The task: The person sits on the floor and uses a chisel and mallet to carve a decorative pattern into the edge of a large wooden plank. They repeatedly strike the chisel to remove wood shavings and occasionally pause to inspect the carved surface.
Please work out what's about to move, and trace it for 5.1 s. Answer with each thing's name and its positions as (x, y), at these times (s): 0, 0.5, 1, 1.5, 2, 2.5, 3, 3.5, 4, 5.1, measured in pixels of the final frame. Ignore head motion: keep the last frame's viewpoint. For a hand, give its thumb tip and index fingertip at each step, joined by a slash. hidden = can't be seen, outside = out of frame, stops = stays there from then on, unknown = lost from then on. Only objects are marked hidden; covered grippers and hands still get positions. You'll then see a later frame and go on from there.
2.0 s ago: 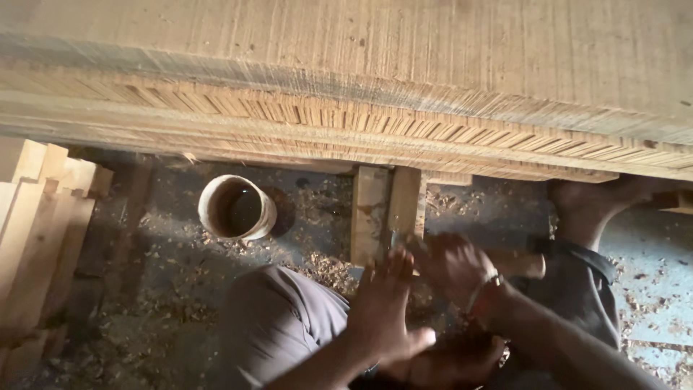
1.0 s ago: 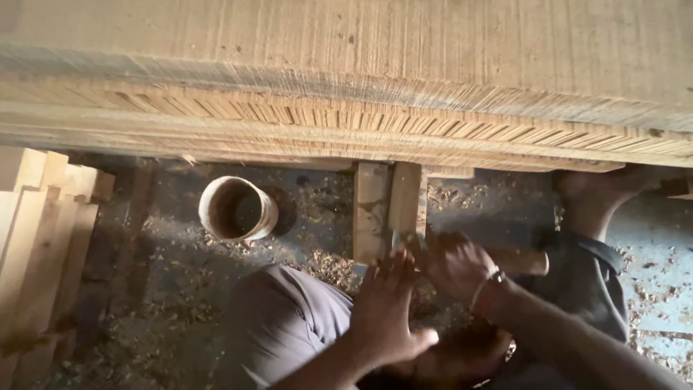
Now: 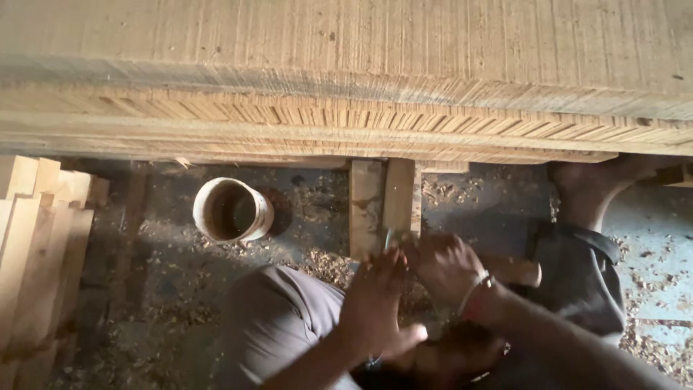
wide chisel with wooden handle: (463, 259) (462, 245) (461, 248) (462, 251) (462, 253) (470, 250) (472, 243) (472, 234) (463, 230) (461, 255)
left hand: (423, 326)/(419, 245) (427, 321)/(407, 245) (423, 325)/(402, 247) (422, 324)/(401, 248) (423, 325)/(403, 250) (431, 320)/(413, 239) (431, 316)/(413, 238) (426, 311)/(410, 238) (416, 305)/(400, 232) (423, 330)/(401, 250)
right hand: (415, 249)/(404, 229) (416, 255)/(401, 218) (413, 256)/(401, 228) (415, 256)/(402, 231) (423, 255)/(405, 232) (423, 252)/(415, 229) (433, 230)/(416, 215) (427, 232)/(412, 218) (422, 228)/(406, 210) (412, 248)/(400, 226)

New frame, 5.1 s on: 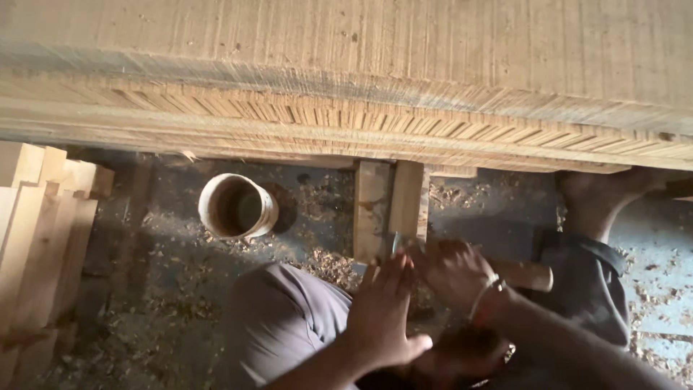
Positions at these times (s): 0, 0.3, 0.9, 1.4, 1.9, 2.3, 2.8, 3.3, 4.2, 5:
wide chisel with wooden handle: (470, 263) (472, 211) (472, 232) (473, 226) (472, 215) (470, 198) (469, 205) (467, 205) (523, 374) (505, 358)
left hand: (430, 337)/(411, 256) (427, 286)/(414, 209) (424, 306)/(409, 229) (421, 291)/(414, 223) (424, 290)/(409, 219) (426, 263)/(410, 196) (425, 262)/(412, 193) (417, 251)/(414, 198) (457, 344)/(438, 333) (453, 302)/(434, 326)
right hand: (419, 254)/(408, 231) (423, 215)/(415, 201) (422, 222)/(412, 207) (420, 223)/(416, 202) (431, 216)/(416, 203) (421, 200)/(415, 184) (426, 198)/(422, 181) (418, 204)/(418, 183) (468, 370)/(497, 325) (457, 362)/(482, 315)

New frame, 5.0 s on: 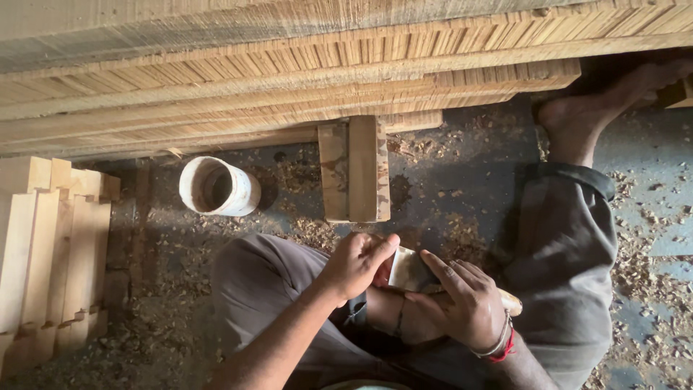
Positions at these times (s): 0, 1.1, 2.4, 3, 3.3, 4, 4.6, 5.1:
wide chisel with wooden handle: (455, 287) (448, 304) (439, 298) (423, 245) (422, 235) (424, 236) (420, 239) (423, 183)
left hand: (397, 240)/(386, 268) (396, 274)/(396, 267) (398, 265)/(393, 259) (361, 222)/(352, 220) (366, 209)/(365, 208) (369, 205)/(371, 208) (367, 205)/(364, 213) (337, 194)/(331, 178)
right hand: (410, 298)/(425, 248) (423, 309)/(418, 267) (421, 271)/(410, 287) (420, 259)/(422, 232) (425, 249)/(423, 222) (434, 250)/(433, 225) (434, 257)/(430, 228) (426, 197)/(429, 174)

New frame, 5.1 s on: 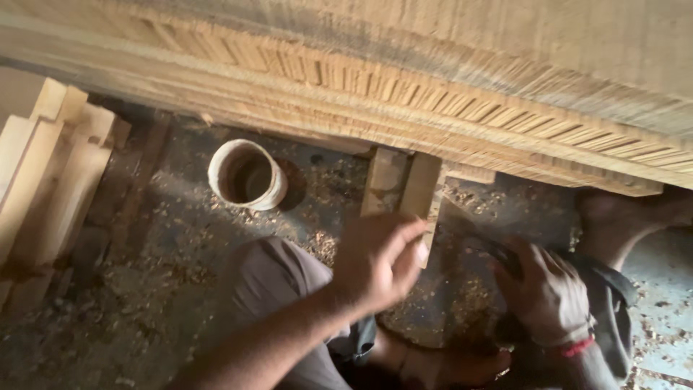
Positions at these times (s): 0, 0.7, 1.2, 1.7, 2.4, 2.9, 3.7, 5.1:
wide chisel with wooden handle: (498, 251) (479, 246) (499, 225) (502, 238) (492, 261) (495, 251) (499, 269) (499, 235)
left hand: (423, 246)/(422, 225) (442, 303)/(429, 238) (451, 284)/(442, 204) (450, 296)/(447, 214) (444, 324)/(439, 237) (447, 310)/(443, 224) (441, 320)/(443, 237) (446, 303)/(435, 220)
right hand: (498, 267)/(509, 244) (477, 251)/(444, 230) (482, 221)/(461, 203) (482, 237)/(467, 220) (471, 259)/(460, 245) (466, 256)/(461, 242) (475, 273)/(460, 249) (479, 236)/(453, 218)

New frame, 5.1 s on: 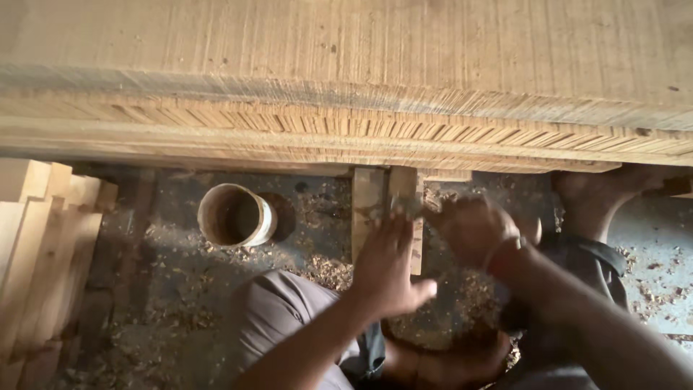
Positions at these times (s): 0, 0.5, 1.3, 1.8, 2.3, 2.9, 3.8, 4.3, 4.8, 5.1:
wide chisel with wooden handle: (466, 219) (466, 230) (469, 217) (490, 217) (495, 217) (478, 216) (474, 196) (470, 200) (468, 207) (468, 282)
left hand: (430, 290)/(405, 216) (427, 296)/(407, 222) (436, 289)/(413, 209) (449, 288)/(440, 210) (448, 291)/(437, 220) (438, 286)/(425, 207) (432, 267)/(413, 190) (431, 275)/(410, 196) (425, 268)/(414, 194) (426, 336)/(413, 255)
right hand: (450, 223)/(425, 211) (448, 232)/(430, 218) (452, 219)/(426, 204) (480, 222)/(449, 203) (476, 226)/(441, 208) (463, 220)/(433, 202) (453, 203)/(431, 188) (454, 206)/(429, 196) (451, 215)/(431, 195) (446, 283)/(426, 256)

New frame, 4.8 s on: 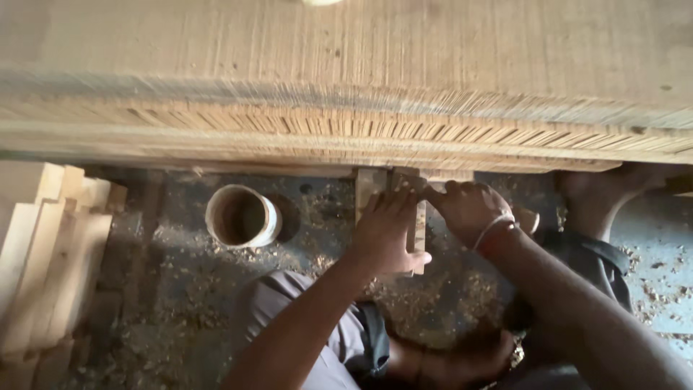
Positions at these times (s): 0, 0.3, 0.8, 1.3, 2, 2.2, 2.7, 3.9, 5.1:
wide chisel with wooden handle: (466, 204) (465, 276) (482, 270) (467, 253) (467, 199) (467, 246) (462, 247) (466, 222) (533, 377)
left hand: (424, 262)/(414, 191) (424, 327)/(412, 250) (438, 325)/(424, 248) (437, 317)/(410, 241) (428, 262)/(416, 192) (427, 310)/(412, 232) (424, 307)/(410, 231) (432, 277)/(420, 199) (455, 365)/(437, 332)
right hand: (450, 212)/(430, 193) (445, 277)/(426, 251) (457, 268)/(439, 248) (436, 260)/(419, 244) (442, 219)/(434, 198) (435, 247)/(435, 246) (444, 252)/(429, 234) (435, 239)/(426, 214) (515, 386)/(511, 351)

